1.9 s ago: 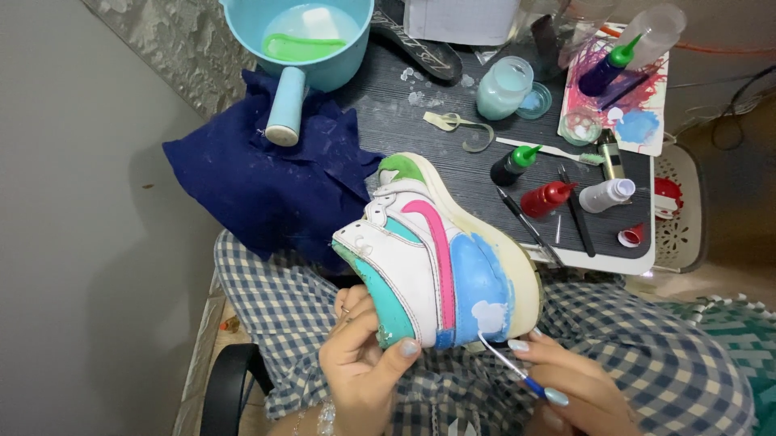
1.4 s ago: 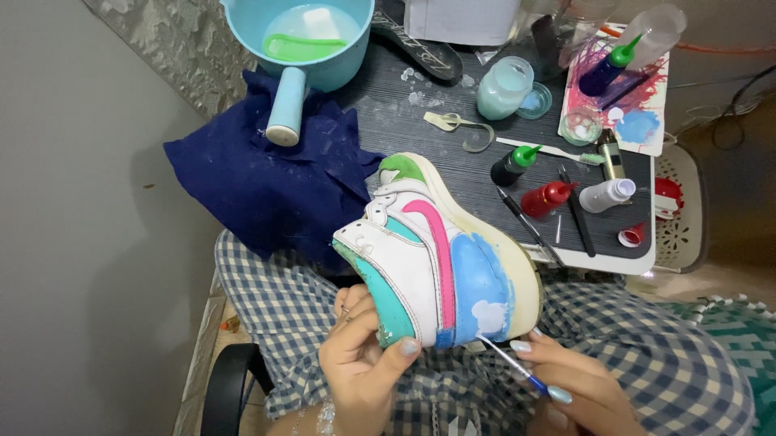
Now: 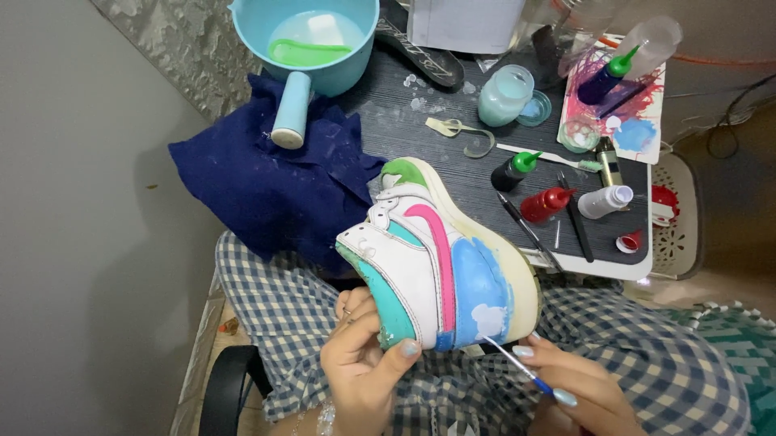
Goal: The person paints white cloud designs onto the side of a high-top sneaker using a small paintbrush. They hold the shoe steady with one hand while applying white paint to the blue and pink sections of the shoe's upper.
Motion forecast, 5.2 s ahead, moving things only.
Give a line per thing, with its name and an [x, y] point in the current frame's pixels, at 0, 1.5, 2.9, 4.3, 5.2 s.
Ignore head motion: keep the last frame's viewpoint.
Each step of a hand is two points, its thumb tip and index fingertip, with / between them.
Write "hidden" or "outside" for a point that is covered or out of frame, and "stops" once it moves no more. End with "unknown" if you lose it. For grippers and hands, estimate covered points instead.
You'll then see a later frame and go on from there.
blue-handled paintbrush: [543, 386] [552, 384] [544, 385] [536, 388] [530, 399]
right hand: [552, 403]/[538, 372] [552, 389]/[537, 369] [546, 395]/[545, 373] [531, 402]/[532, 380] [522, 406]/[518, 407]

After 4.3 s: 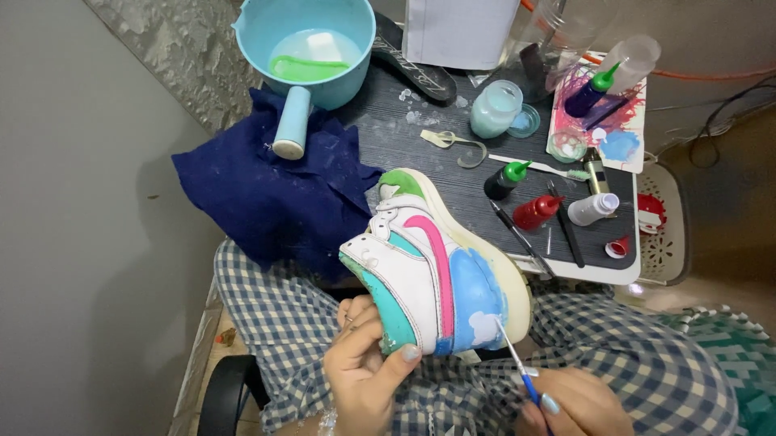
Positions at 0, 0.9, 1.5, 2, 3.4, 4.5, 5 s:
colorful high-top sneaker: [434, 270] [433, 271] [434, 270] [446, 277] [451, 274] [420, 245] [398, 275]
blue-handled paintbrush: [531, 390] [525, 402] [529, 397] [648, 378] outside [666, 126] [670, 119]
left hand: [417, 341]/[411, 349] [417, 338]/[414, 345] [417, 339]/[413, 346] [428, 342]/[415, 336] [423, 313]/[411, 306] [368, 283]/[370, 282] [350, 314]/[349, 317]
right hand: [527, 404]/[527, 382] [518, 409]/[515, 411] [520, 401]/[514, 396] [621, 380]/[618, 362] outside [645, 125]/[641, 126] [653, 118]/[651, 114]

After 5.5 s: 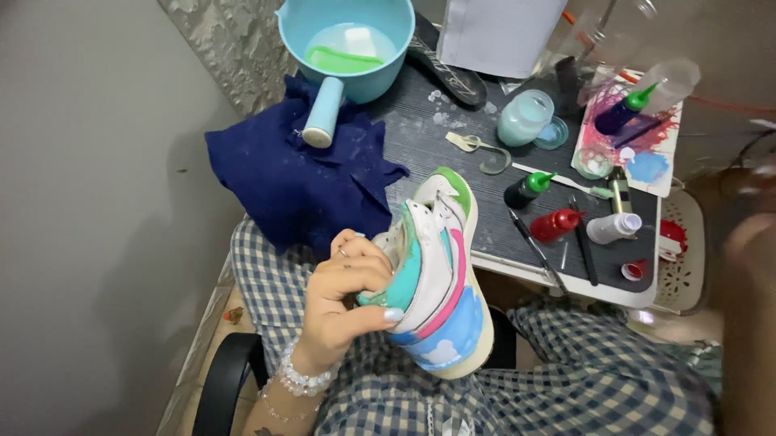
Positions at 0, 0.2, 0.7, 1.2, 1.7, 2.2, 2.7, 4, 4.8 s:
colorful high-top sneaker: [439, 279] [464, 273] [560, 197] [559, 228] [555, 228] [546, 228] stops
blue-handled paintbrush: [740, 174] [768, 197] [773, 314] [754, 369] [658, 396] [663, 390] [682, 374] [682, 371] [689, 368]
left hand: [401, 312]/[392, 312] [432, 288]/[414, 294] [564, 154]/[498, 188] [575, 170]/[485, 203] [574, 179]/[486, 211] [572, 182]/[481, 213] [573, 181]/[478, 211] [572, 186]/[484, 215] [568, 184]/[486, 216]

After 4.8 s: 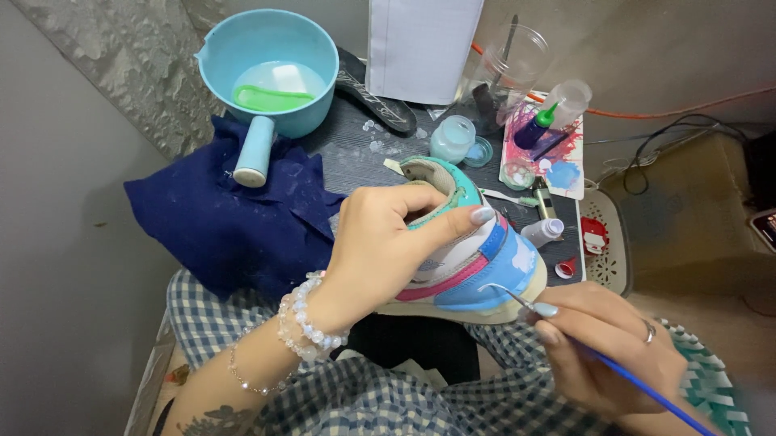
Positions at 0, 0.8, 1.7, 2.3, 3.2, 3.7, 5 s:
blue-handled paintbrush: [604, 360] [592, 362] [615, 360] [553, 395] [518, 392] [523, 396] [614, 368]
left hand: [481, 208]/[415, 245] [479, 210]/[424, 248] [477, 208]/[412, 246] [473, 203]/[400, 241] [470, 204]/[402, 242] [467, 204]/[399, 244] [502, 211]/[421, 238]
right hand: [546, 331]/[543, 315] [530, 333]/[529, 322] [556, 324]/[551, 315] [514, 361]/[523, 345] [480, 365]/[496, 350] [488, 366]/[501, 354] [521, 327]/[521, 326]

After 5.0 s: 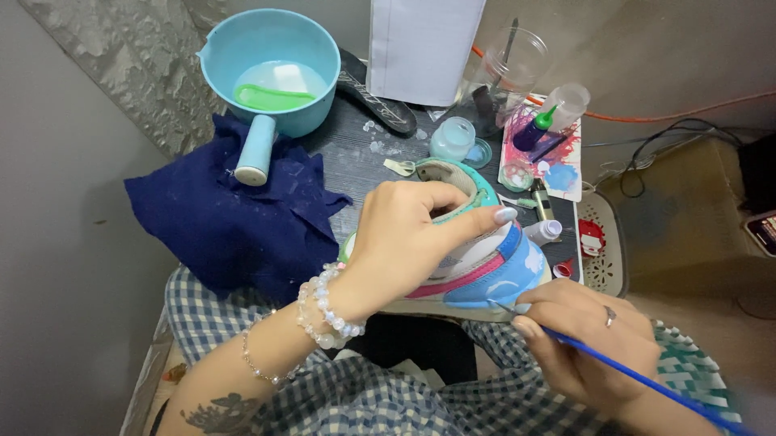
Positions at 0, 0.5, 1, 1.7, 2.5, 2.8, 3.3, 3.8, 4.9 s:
blue-handled paintbrush: [612, 363] [606, 364] [605, 363] [622, 355] [627, 362] [615, 362] [655, 323] [637, 343] [629, 360]
left hand: [503, 209]/[424, 235] [504, 208]/[421, 233] [502, 212]/[426, 239] [498, 208]/[417, 237] [487, 206]/[414, 238] [487, 205]/[411, 237] [494, 217]/[427, 248] stops
right hand: [522, 324]/[521, 323] [528, 325]/[527, 311] [526, 325]/[524, 324] [550, 311]/[538, 311] [561, 318]/[563, 323] [553, 323]/[562, 315] [568, 297]/[569, 305] [528, 307]/[531, 306] [533, 309]/[536, 319]

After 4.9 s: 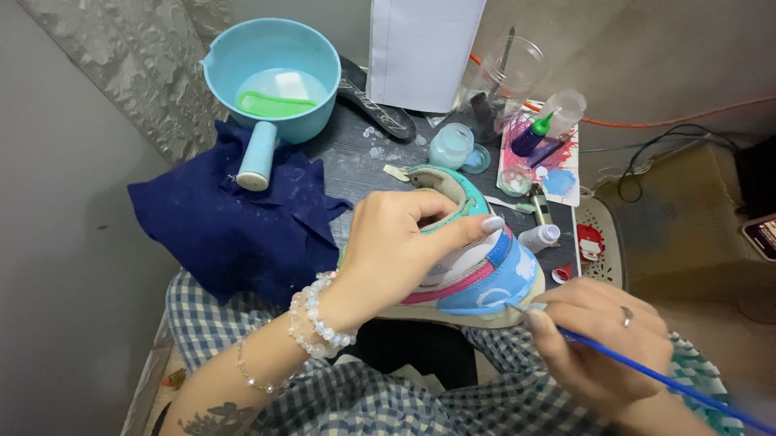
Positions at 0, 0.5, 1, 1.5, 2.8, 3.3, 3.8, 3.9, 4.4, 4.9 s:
colorful high-top sneaker: [461, 258] [460, 259] [461, 258] [461, 258] [332, 323] [354, 329] [379, 342] [383, 341] [420, 275] [417, 272]
blue-handled paintbrush: [626, 361] [612, 372] [604, 375] [619, 368] [592, 175] [638, 153] [529, 429] [526, 434] [492, 396] [480, 382]
left hand: [491, 219]/[430, 252] [490, 219]/[425, 251] [490, 218]/[425, 249] [485, 219]/[423, 251] [260, 358]/[266, 348] [303, 336]/[302, 336] [356, 343]/[334, 355] [366, 337]/[339, 352] [423, 241]/[378, 282] [423, 237]/[370, 277]
right hand: [531, 311]/[534, 321] [516, 322]/[521, 331] [519, 323]/[524, 333] [535, 314]/[537, 335] [580, 171]/[568, 172] [645, 162]/[649, 159] [541, 426]/[499, 393] outside/[492, 400] [500, 430]/[485, 379] [480, 426]/[476, 388]

